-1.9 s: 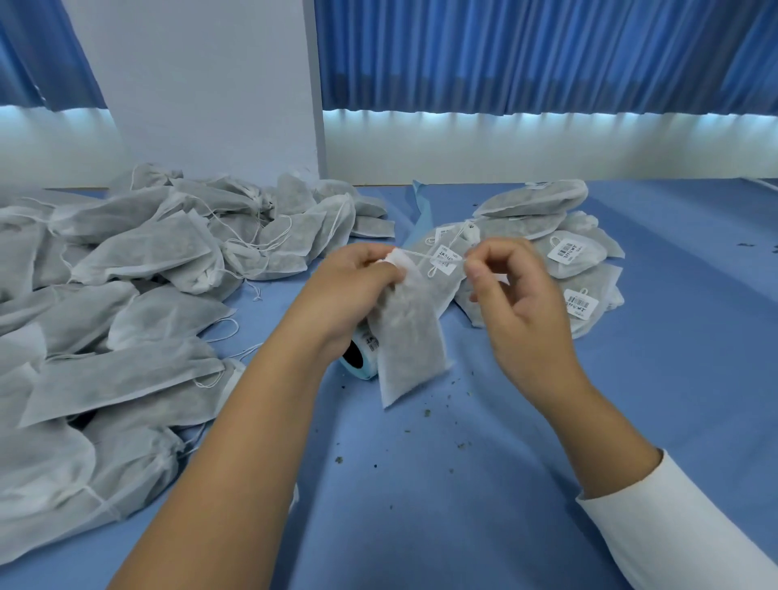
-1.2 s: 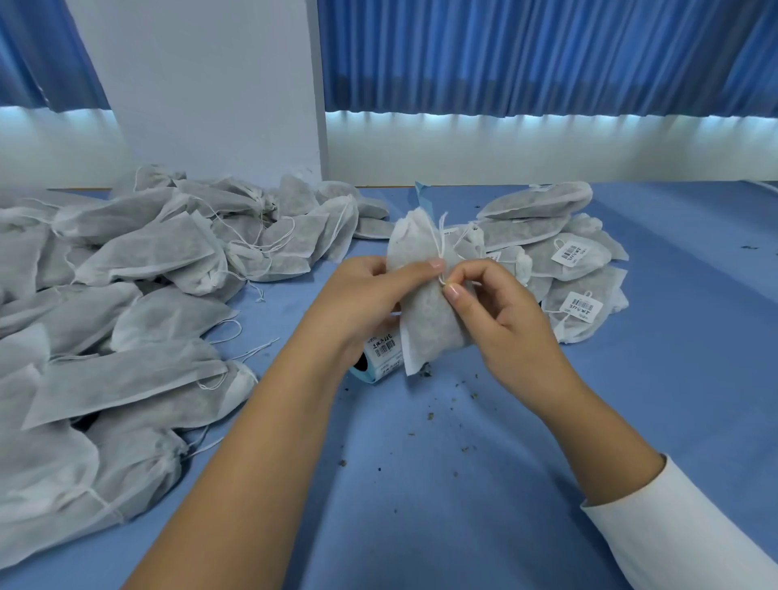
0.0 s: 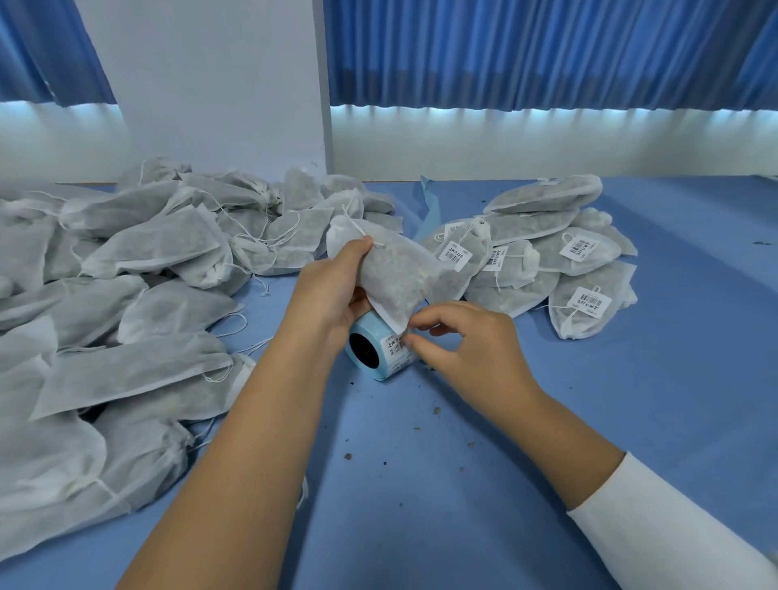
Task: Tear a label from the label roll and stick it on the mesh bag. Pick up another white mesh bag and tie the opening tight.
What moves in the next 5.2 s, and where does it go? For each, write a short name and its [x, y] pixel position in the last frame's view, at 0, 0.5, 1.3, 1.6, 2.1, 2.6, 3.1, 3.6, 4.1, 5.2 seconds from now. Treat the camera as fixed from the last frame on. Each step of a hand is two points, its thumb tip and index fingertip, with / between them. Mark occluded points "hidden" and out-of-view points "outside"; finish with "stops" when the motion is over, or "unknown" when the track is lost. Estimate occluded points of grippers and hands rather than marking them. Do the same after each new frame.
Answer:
white mesh bag: [389, 270] [388, 274] [442, 331] [434, 312] [441, 321] [443, 319] [453, 320] [421, 288] [519, 184] hidden
white barcode label: [396, 346] [418, 350] [476, 250] [471, 270] [457, 288] [456, 284] [459, 280] [418, 247] hidden hidden
left hand: [371, 239]/[374, 252] [369, 242]/[369, 255] [460, 313]/[450, 266] [449, 302]/[438, 259] [455, 318]/[447, 273] [438, 259]/[444, 283] [446, 273]/[453, 278] [394, 232]/[391, 274] [373, 254]/[384, 257] [271, 295]/[251, 264]
right hand: [406, 336]/[407, 326] [431, 345]/[433, 342] [482, 263]/[485, 244] [487, 265]/[483, 246] [464, 280]/[485, 260] [459, 277]/[490, 256] [465, 275]/[457, 284] [448, 307]/[470, 298] [478, 266]/[463, 240] [429, 318]/[413, 312]

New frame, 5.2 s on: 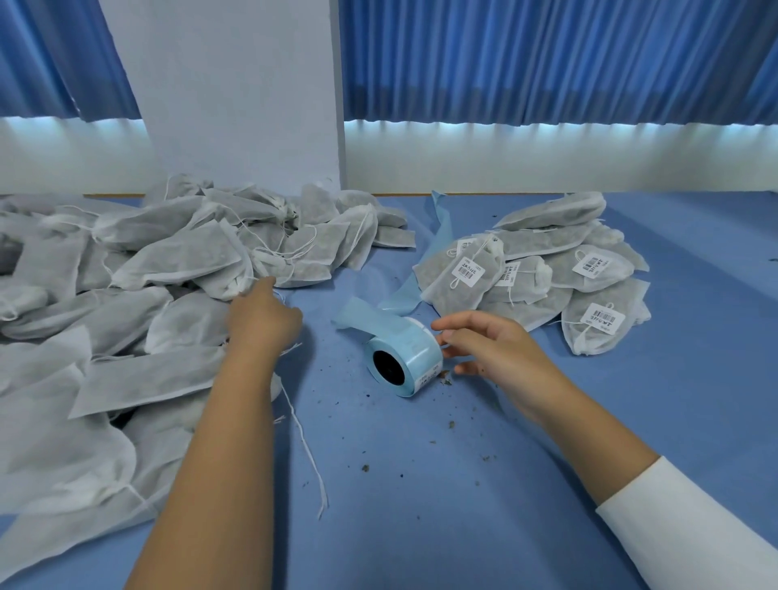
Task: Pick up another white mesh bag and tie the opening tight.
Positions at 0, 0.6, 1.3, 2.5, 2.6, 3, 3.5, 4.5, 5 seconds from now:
white mesh bag: [182, 255] [203, 262] hidden [329, 377] [329, 376] [401, 370] [381, 377] [399, 370] [401, 373]
left hand: [289, 308]/[270, 277] [328, 273]/[333, 255] [431, 306]/[451, 298] [397, 289]/[403, 299] [399, 297]/[400, 307] [454, 300]/[459, 296] [445, 323]/[450, 326] [455, 309]/[464, 318] [460, 310]/[461, 315]
right hand: [444, 333]/[429, 326] [448, 326]/[437, 316] [439, 318]/[441, 293] [433, 320]/[433, 323] [440, 315]/[435, 326] [474, 285]/[471, 287] [459, 305]/[456, 306] [458, 315]/[477, 310] [458, 319]/[482, 306]

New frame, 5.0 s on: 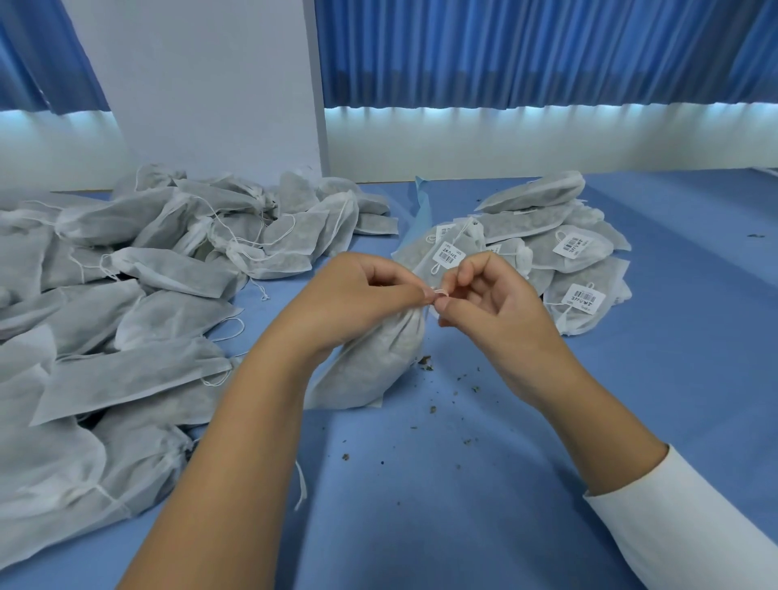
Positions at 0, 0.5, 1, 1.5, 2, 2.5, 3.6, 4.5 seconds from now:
white mesh bag: [370, 359] [371, 362] [372, 361] [372, 355] [376, 354] [414, 389] [425, 418] [444, 346]
left hand: [436, 294]/[436, 299] [433, 299]/[429, 308] [431, 300]/[431, 309] [435, 289]/[437, 293] [437, 277]/[437, 287] [445, 310]/[450, 306] [468, 268]/[474, 281] [434, 271]/[425, 253]
right hand: [435, 304]/[458, 289] [433, 310]/[438, 297] [434, 311]/[449, 296] [432, 297]/[433, 293] [440, 284]/[435, 283] [447, 280]/[442, 278] [508, 241]/[505, 245] [483, 251]/[482, 252]

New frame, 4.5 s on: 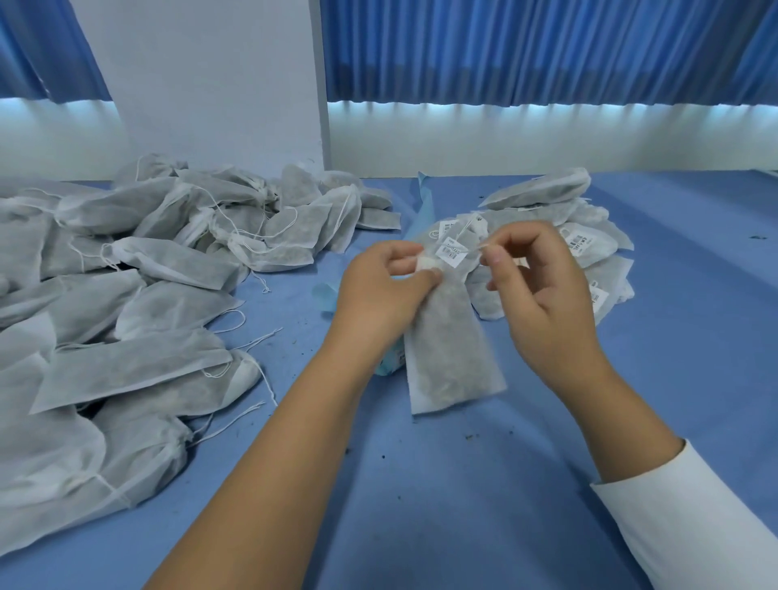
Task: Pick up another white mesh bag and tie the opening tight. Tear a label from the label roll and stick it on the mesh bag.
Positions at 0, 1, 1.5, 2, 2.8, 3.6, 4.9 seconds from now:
white mesh bag: [447, 341] [412, 286] [364, 256] [403, 260] [394, 271] [395, 270] [389, 272]
blue label roll: [390, 358] [390, 358] [379, 337] [390, 353] [392, 355] [392, 354] [386, 355]
left hand: [438, 265]/[430, 247] [409, 250]/[411, 254] [321, 230]/[328, 234] [356, 228]/[369, 234] [345, 245]/[353, 258] [347, 248]/[363, 257] [343, 249]/[353, 262]
right hand: [489, 245]/[489, 246] [445, 292]/[436, 280] [396, 354]/[390, 276] [384, 356]/[392, 325] [410, 345]/[408, 332] [415, 345]/[411, 328] [419, 335]/[414, 332]

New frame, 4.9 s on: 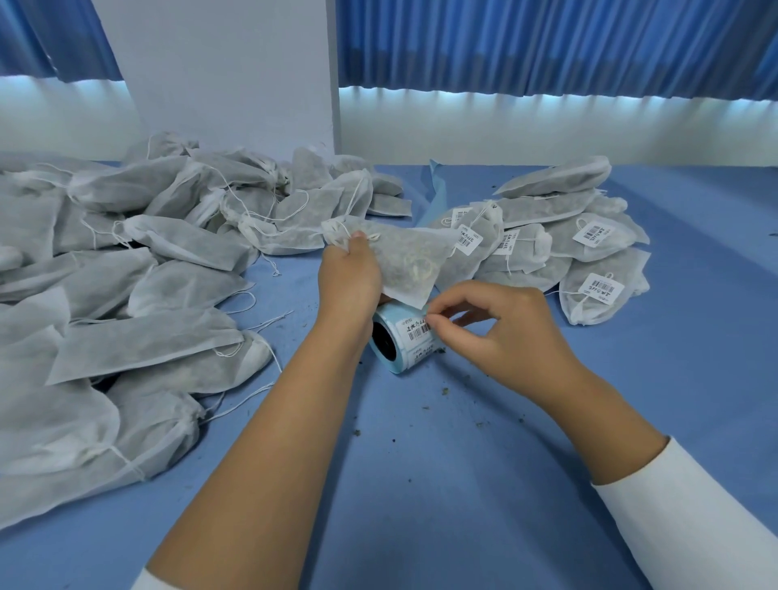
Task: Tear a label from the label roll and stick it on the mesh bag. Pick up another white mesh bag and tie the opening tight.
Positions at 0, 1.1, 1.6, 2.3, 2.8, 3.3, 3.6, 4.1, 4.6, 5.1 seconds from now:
white mesh bag: [401, 258] [425, 250] [456, 280] [464, 298] [475, 293] [451, 273] [440, 279] [647, 219] stops
blue label roll: [402, 337] [416, 344] stops
white barcode label: [416, 328] [480, 232] [476, 244] [480, 261] [481, 253] [442, 229] [427, 236] hidden hidden hidden
left hand: [356, 233]/[365, 246] [434, 237]/[436, 230] [465, 272]/[440, 244] [480, 240]/[468, 271] [467, 227]/[473, 263] [435, 230]/[437, 239] [401, 206]/[421, 236] [378, 225]/[393, 234] [312, 273]/[308, 264] [316, 271]/[319, 281]
right hand: [432, 321]/[427, 317] [488, 251]/[495, 236] [492, 252]/[509, 205] [476, 260]/[511, 227] [493, 245]/[481, 251] [477, 257]/[494, 222] [469, 281]/[474, 278] [492, 251]/[489, 216] [457, 286]/[444, 270] [442, 298]/[417, 296]

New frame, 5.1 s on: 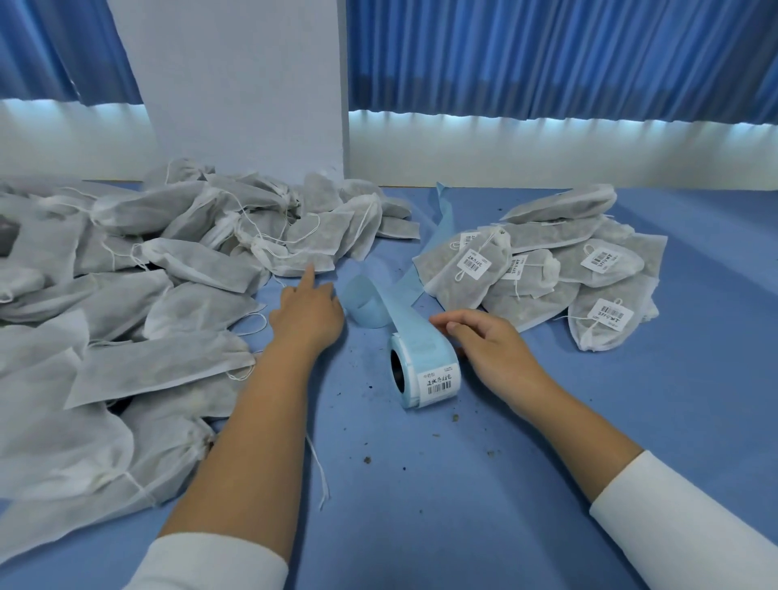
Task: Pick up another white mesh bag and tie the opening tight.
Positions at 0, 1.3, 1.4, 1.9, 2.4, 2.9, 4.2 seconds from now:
white mesh bag: [306, 244] [453, 200] [453, 216] [435, 285] [434, 292] [434, 282] [361, 330]
left hand: [327, 294]/[329, 303] [386, 204]/[410, 204] [390, 217]/[411, 215] [410, 240]/[387, 232] [479, 301]/[470, 282] [437, 270]/[439, 276] [414, 237]/[433, 256]
right hand: [452, 323]/[427, 320] [479, 279]/[494, 237] [488, 277]/[488, 255] [479, 300]/[490, 329] [475, 305]/[459, 309] [487, 283]/[474, 296] [499, 261]/[480, 264]

